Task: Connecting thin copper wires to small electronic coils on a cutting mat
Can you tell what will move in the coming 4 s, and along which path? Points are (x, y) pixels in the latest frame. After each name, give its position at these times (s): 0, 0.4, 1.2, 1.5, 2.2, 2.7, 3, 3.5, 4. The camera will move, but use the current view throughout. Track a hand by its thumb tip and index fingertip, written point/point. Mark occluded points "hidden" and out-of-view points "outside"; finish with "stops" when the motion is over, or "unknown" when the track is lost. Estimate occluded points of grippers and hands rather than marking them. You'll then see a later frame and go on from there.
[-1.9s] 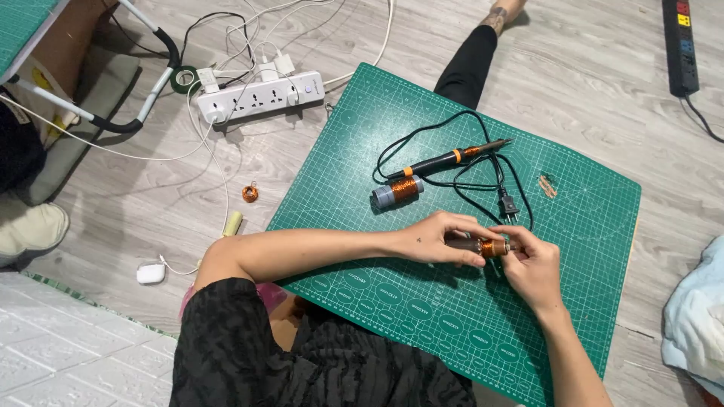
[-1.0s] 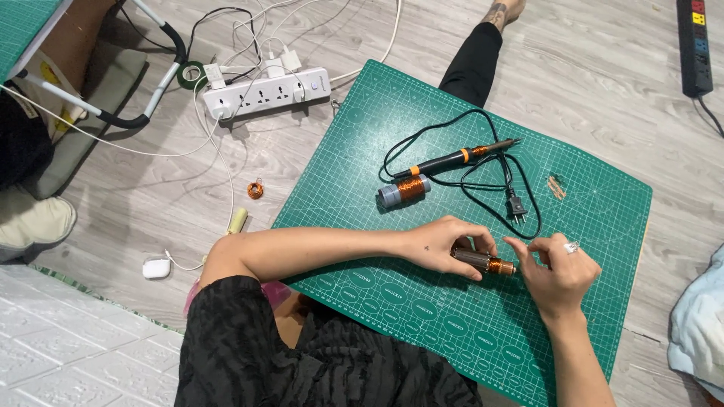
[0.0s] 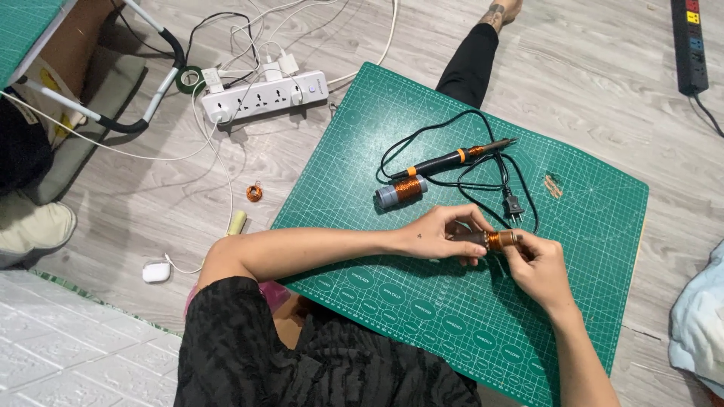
brown-handled tool with copper winding: (484, 240) (480, 265) (477, 241) (471, 208) (478, 271) (476, 266) (478, 248) (472, 279) (470, 202)
left hand: (482, 248)/(491, 229) (475, 276)/(494, 245) (478, 250)/(486, 233) (469, 211)/(474, 196) (474, 276)/(485, 259) (478, 275)/(487, 263) (480, 252)/(487, 242) (471, 284)/(490, 279) (465, 198)/(477, 187)
right hand: (506, 244)/(496, 246) (500, 237)/(505, 236) (512, 238)/(533, 253) (493, 250)/(501, 255) (499, 238)/(504, 241) (504, 244)/(516, 258) (513, 247)/(520, 264) (508, 242)/(505, 249) (508, 229)/(505, 228)

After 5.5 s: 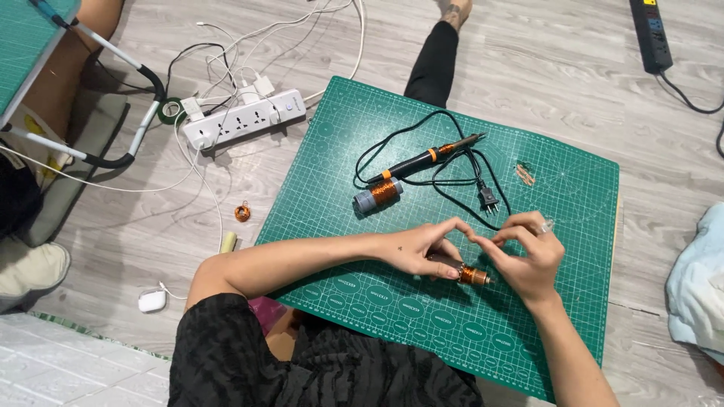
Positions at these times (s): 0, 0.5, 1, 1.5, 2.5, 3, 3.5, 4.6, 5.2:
brown-handled tool with copper winding: (457, 270) (455, 233) (453, 236) (458, 263) (455, 249) (464, 242) (466, 233) (452, 213) (431, 227)
left hand: (455, 272)/(473, 243) (461, 239)/(467, 225) (458, 241)/(465, 227) (457, 271)/(462, 251) (458, 253)/(466, 243) (454, 242)/(463, 237) (454, 239)/(464, 231) (450, 205)/(461, 212) (446, 201)/(457, 209)
right hand: (479, 231)/(494, 237) (489, 227)/(506, 241) (482, 232)/(473, 227) (476, 235)/(475, 237) (469, 240)/(480, 240) (475, 248)/(479, 243) (477, 231)/(478, 230) (471, 229)/(471, 219) (470, 236)/(460, 232)

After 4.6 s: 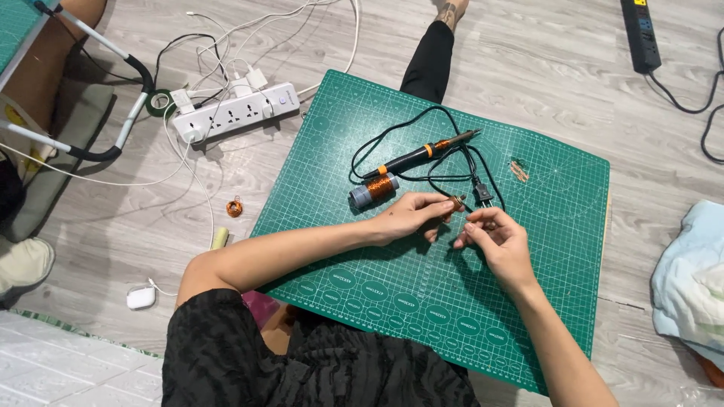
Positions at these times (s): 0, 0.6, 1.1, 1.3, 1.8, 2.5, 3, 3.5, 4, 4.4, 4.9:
brown-handled tool with copper winding: (448, 210) (427, 225) (424, 220) (424, 218) (426, 214) (420, 203) (426, 210) (430, 212) (422, 204) (422, 209) (430, 230)
small copper wire coil: hidden (414, 244) (419, 241) (420, 239) (428, 238) (433, 223) (446, 224) (452, 228) (463, 238) (492, 216) (492, 247)
left hand: (447, 202)/(458, 209) (442, 198)/(453, 207) (437, 191)/(448, 199) (435, 188)/(446, 195) (427, 180)/(439, 188) (407, 172)/(419, 176) (409, 180)/(419, 183) (414, 184)/(423, 184) (404, 175)/(413, 177) (415, 179)/(424, 181) (442, 204)/(447, 200)
right hand: (467, 227)/(467, 217) (466, 234)/(456, 230) (453, 236)/(450, 243) (449, 237)/(446, 239) (431, 236)/(434, 237) (429, 255)/(439, 230) (432, 227)/(442, 225) (437, 232)/(445, 234) (447, 237)/(458, 237) (486, 222)/(487, 211) (452, 230)/(461, 219)

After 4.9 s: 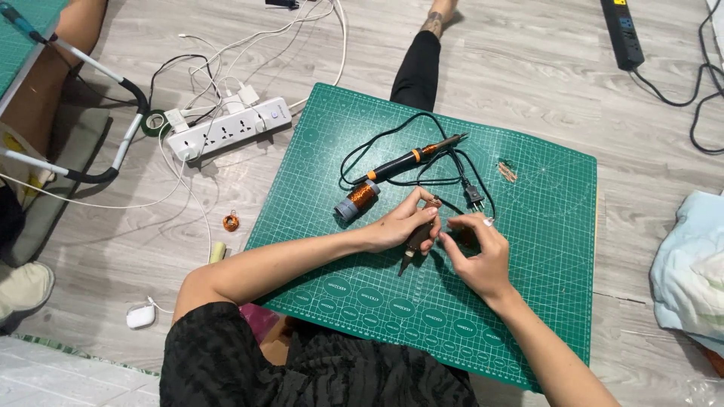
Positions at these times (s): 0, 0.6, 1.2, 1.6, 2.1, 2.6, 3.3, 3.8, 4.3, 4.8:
brown-handled tool with copper winding: (420, 234) (424, 225) (438, 248) (435, 257) (434, 246) (428, 238) (429, 237) (427, 237) (428, 237) (430, 243)
left hand: (430, 208)/(435, 204) (435, 212)/(444, 200) (443, 267)/(457, 240) (441, 267)/(446, 254) (437, 254)/(446, 226) (438, 246)/(436, 229) (437, 245)/(440, 226) (436, 245)/(432, 229) (436, 246)/(434, 229) (435, 251)/(436, 231)
right hand: (440, 233)/(449, 221) (450, 230)/(449, 230) (456, 236)/(449, 232) (455, 220)/(457, 222) (456, 228)/(456, 230) (451, 229)/(453, 234) (452, 233)/(445, 230) (444, 241)/(438, 237) (453, 234)/(447, 231) (451, 234)/(444, 232)

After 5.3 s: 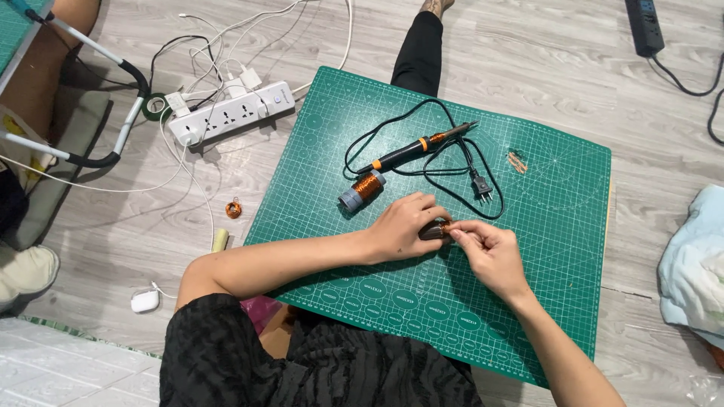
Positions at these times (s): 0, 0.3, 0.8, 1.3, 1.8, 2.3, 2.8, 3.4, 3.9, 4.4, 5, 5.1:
brown-handled tool with copper winding: (434, 231) (435, 221) (436, 215) (432, 212) (436, 215) (440, 220) (434, 213) stops
left hand: (441, 240)/(444, 221) (444, 228)/(440, 211) (451, 223)/(445, 201) (454, 217)/(445, 198) (451, 221)/(446, 204) (451, 224)/(448, 209) (447, 218)/(443, 201) stops
right hand: (456, 235)/(447, 232) (459, 233)/(449, 228) (464, 232)/(451, 227) (464, 228)/(455, 220) (463, 229)/(456, 219) (455, 231)/(451, 226) (459, 227)/(453, 214) (459, 225)/(450, 220) stops

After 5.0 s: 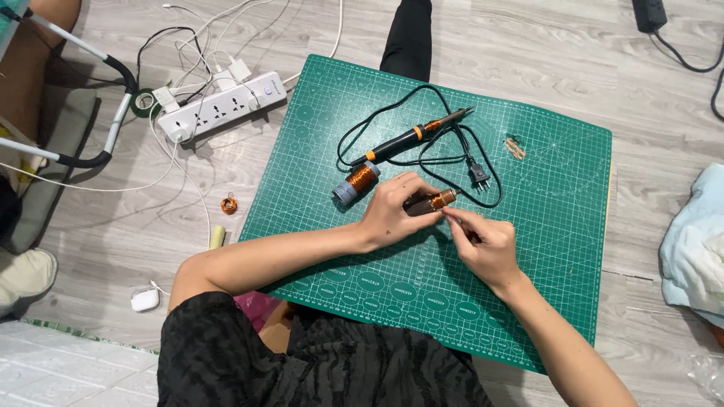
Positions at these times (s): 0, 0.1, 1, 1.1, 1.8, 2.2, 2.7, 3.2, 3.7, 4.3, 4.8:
left hand: (442, 210)/(438, 192) (442, 211)/(439, 192) (443, 204)/(437, 185) (444, 206)/(437, 185) (445, 202)/(440, 181) (443, 198)/(443, 177) (449, 214)/(451, 194) (449, 215)/(452, 193) (452, 215)/(455, 194) (447, 207)/(450, 186) (441, 201)/(446, 182)
right hand: (452, 214)/(442, 210) (452, 214)/(442, 210) (456, 214)/(443, 198) (455, 215)/(443, 199) (460, 216)/(453, 200) (455, 215)/(453, 195) (455, 213)/(455, 214) (455, 212)/(457, 215) (456, 212)/(456, 214) (452, 215)/(453, 211) (456, 214)/(446, 205)

